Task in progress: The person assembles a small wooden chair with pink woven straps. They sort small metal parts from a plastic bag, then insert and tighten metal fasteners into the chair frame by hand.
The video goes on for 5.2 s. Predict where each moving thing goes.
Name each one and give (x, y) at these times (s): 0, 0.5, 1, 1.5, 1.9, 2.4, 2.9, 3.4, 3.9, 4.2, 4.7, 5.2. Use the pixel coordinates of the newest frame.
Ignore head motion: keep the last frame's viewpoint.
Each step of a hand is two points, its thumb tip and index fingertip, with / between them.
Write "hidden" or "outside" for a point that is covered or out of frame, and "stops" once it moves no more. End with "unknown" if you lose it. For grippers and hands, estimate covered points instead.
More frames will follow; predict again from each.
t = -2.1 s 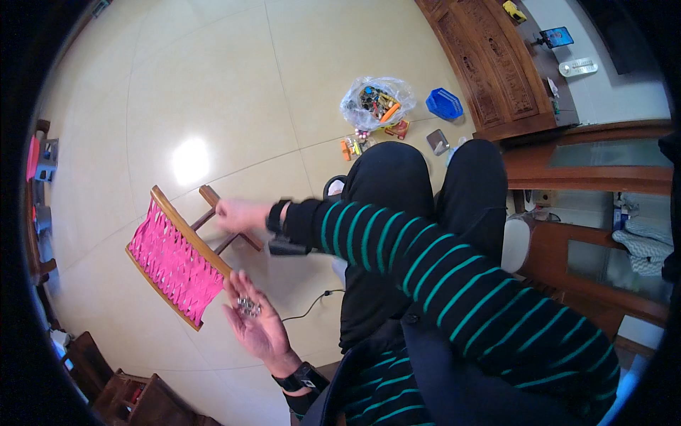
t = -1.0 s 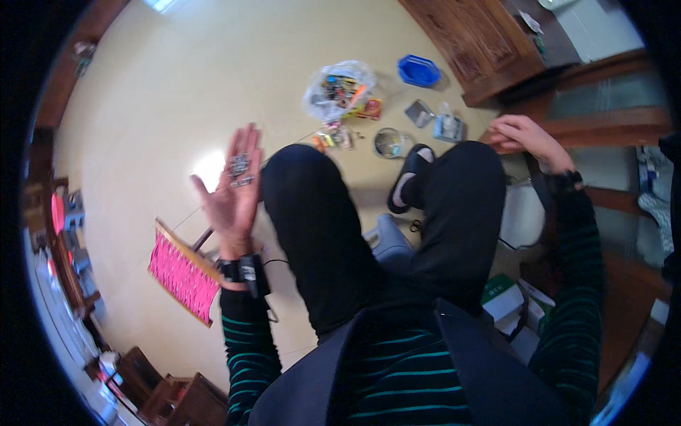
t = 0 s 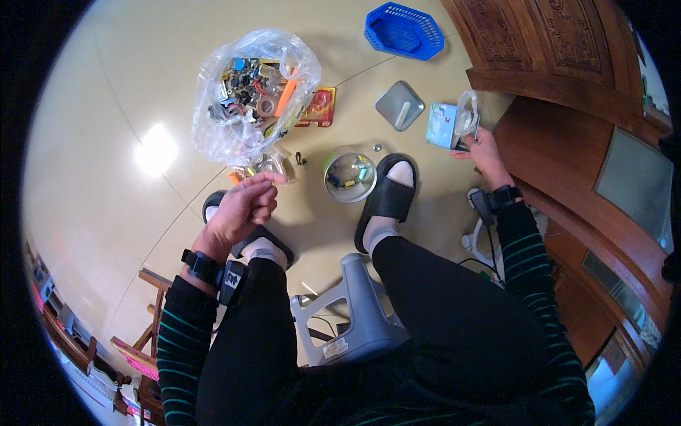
handful of metal nuts: (171, 191) (218, 158) (259, 133) hidden hidden hidden hidden hidden (349, 98) (350, 95) hidden hidden
light blue square tin: (449, 127) (359, 84) (369, 81) (370, 92) stops
small clear plastic bag of nuts: (466, 115) (358, 64) (363, 67) (362, 82) (367, 98) (378, 108) (386, 96) (361, 112) (370, 102) (372, 101) (377, 107) (369, 119)
left hand: (271, 182)/(286, 179) (235, 104)/(244, 89) (267, 115)/(274, 118) (327, 95)/(336, 103) (353, 86)/(354, 85) (365, 105)/(359, 92) (376, 101)/(371, 94) (369, 97)/(372, 88) (361, 108)/(356, 98) (362, 107)/(356, 97) (362, 109)/(355, 109) (353, 122)/(348, 134)
right hand: (459, 132)/(454, 127) (378, 89)/(376, 91) (387, 81)/(396, 76) (376, 91)/(373, 77) (378, 88)/(376, 79) (377, 89)/(378, 83) (377, 85)/(376, 82) (378, 98)/(375, 99) (385, 94)/(388, 94) (386, 91)/(388, 89) (400, 104)/(395, 95) (382, 132)/(376, 126)

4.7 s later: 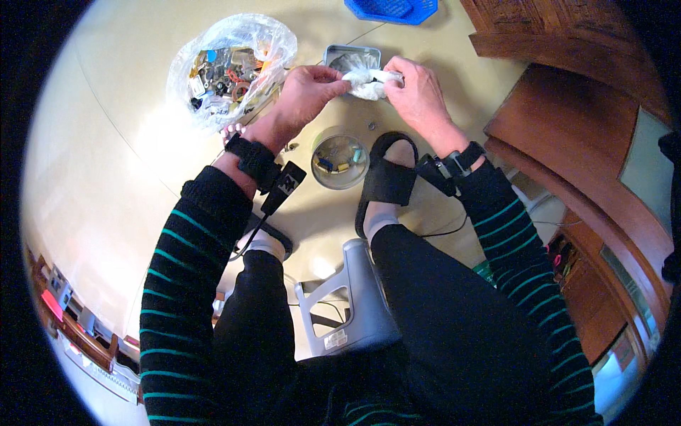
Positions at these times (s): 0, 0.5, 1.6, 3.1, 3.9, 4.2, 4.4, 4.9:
small clear plastic bag of nuts: (368, 82) (362, 95) (378, 96) (384, 72) (378, 90) (356, 102) (355, 96) (371, 95)
left hand: (349, 86)/(342, 86) (340, 101)/(336, 114) (245, 21)/(288, 26) (362, 72)/(367, 67) (312, 98)/(307, 98) (305, 121)/(311, 117) (292, 129)/(319, 115) (369, 70)/(378, 66)
right hand: (393, 77)/(386, 68) (372, 110)/(368, 103) (443, 107)/(435, 85) (403, 61)/(388, 55) (420, 118)/(425, 76) (385, 81)/(379, 70) (388, 63)/(374, 48) (375, 51)/(355, 36)

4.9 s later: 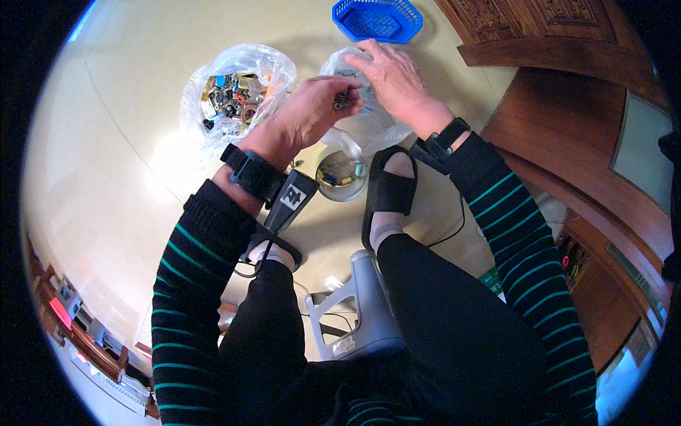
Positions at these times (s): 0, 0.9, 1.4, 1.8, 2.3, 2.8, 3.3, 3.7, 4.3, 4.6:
small clear plastic bag of nuts: (367, 112) (351, 100) (351, 85) (341, 80) stops
orange utility knife: hidden hidden hidden hidden (241, 110) (241, 110) (241, 110) (241, 110) (241, 110) (249, 127)
left hand: (361, 89)/(370, 85) (336, 123)/(333, 72) (319, 114)/(319, 68) (292, 160)/(310, 129) (247, 152)/(233, 110) (249, 160)/(246, 137) (228, 119)/(216, 85) (208, 106)/(206, 93) (257, 155)/(264, 139) (260, 164)/(266, 145)
right hand: (368, 71)/(348, 58) (370, 101)/(369, 71) (373, 73)/(370, 48) (374, 149)/(375, 144) (383, 144)/(380, 135) (320, 98)/(305, 80) (284, 79)/(256, 57) (283, 85)/(260, 59) (264, 99)/(251, 89) (271, 110)/(258, 100)

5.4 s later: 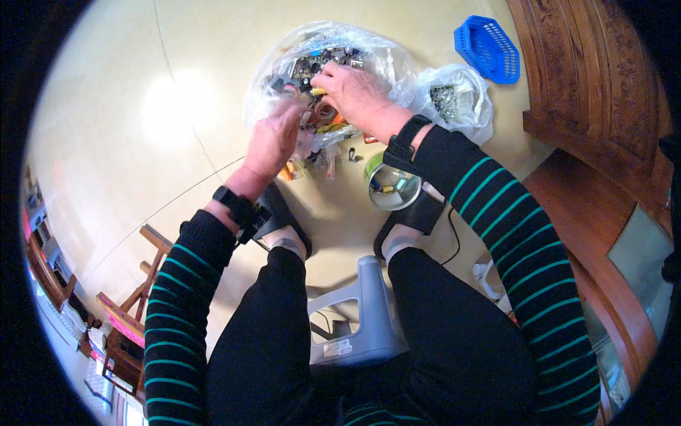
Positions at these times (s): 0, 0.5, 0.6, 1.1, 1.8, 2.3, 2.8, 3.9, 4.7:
large plastic bag of assorted hardware: (328, 83) (322, 84) (322, 85) (324, 74) (328, 67) (328, 69) (324, 66) (328, 65) (331, 64)
orange utility knife: (346, 107) (348, 108) (343, 113) (351, 83) (317, 72) (509, 34) (488, 47) stops
small roll of tape: (325, 111) (325, 111) (325, 111) (325, 111) (445, 51) (490, 37) hidden (485, 51) (485, 51)
left hand: (299, 123)/(308, 110) (303, 114)/(305, 110) (308, 126)/(311, 120) (304, 129)/(317, 109) (294, 108)/(303, 95) (280, 97)/(280, 65) (268, 67)/(277, 36) (295, 69)/(294, 63) (304, 25)/outside
right hand: (326, 92)/(321, 83) (349, 83)/(350, 71) (349, 101)/(346, 88) (364, 74)/(361, 69) (321, 82)/(323, 72) (490, 37)/(501, 31) (441, 33)/(435, 18) (358, 55)/(361, 51) (365, 38)/(366, 31)

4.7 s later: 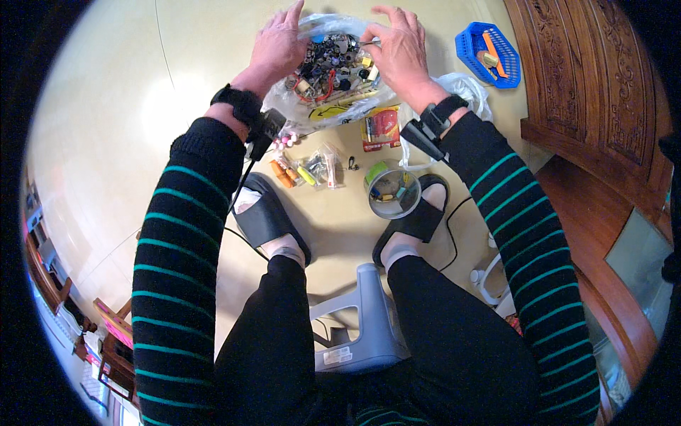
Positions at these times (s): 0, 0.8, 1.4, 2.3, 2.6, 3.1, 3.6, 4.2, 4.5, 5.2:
large plastic bag of assorted hardware: (332, 70) (338, 79) (328, 80) (327, 88) (326, 90) (324, 94) (332, 97) stops
few small metal fasteners: (369, 43) (398, 31) (381, 45) hidden hidden hidden hidden (343, 80) (346, 82) (352, 87)
left hand: (305, 30)/outside (299, 60)/(309, 52) (283, 87)/(292, 61) (301, 120)/(317, 108) (310, 112)/(328, 91) (327, 140)/(339, 135) (316, 98)/(326, 93) (318, 98)/(318, 94) (302, 94)/(306, 90) (326, 108)/(333, 106)
right hand: (367, 45)/(368, 37) (385, 35)/(393, 28) (371, 51)/(374, 46) (342, 87)/(332, 80) (355, 91)/(337, 85) (356, 86)/(349, 86) (337, 81)/(334, 78) (347, 80)/(348, 75) (346, 91)/(347, 85) (359, 77)/(339, 78)

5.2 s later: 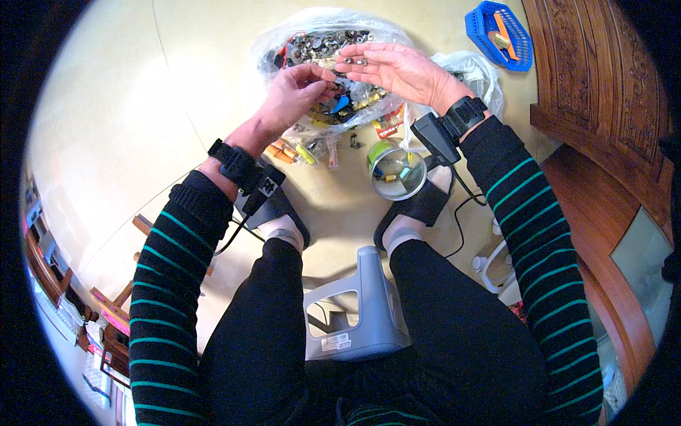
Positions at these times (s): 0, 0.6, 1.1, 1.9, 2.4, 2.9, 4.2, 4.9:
large plastic bag of assorted hardware: (330, 70) (330, 70) (330, 70) (324, 62) (315, 65) (310, 63) (319, 63) (321, 63)
few small metal fasteners: (355, 62) (351, 77) hidden hidden hidden hidden hidden hidden
left hand: (328, 83)/(335, 81) (340, 83)/(345, 70) (335, 94)/(333, 90) (289, 29)/(294, 24) (274, 75)/(290, 68) (295, 100)/(291, 81) (281, 55)/(273, 28) (276, 106)/(278, 91)
right hand: (364, 52)/(342, 52) (347, 79)/(327, 67) (340, 92)/(326, 86) (348, 22)/(326, 11) (370, 26)/(358, 23) (348, 60)/(343, 53) (343, 27)/(337, 22) (345, 25)/(338, 19)

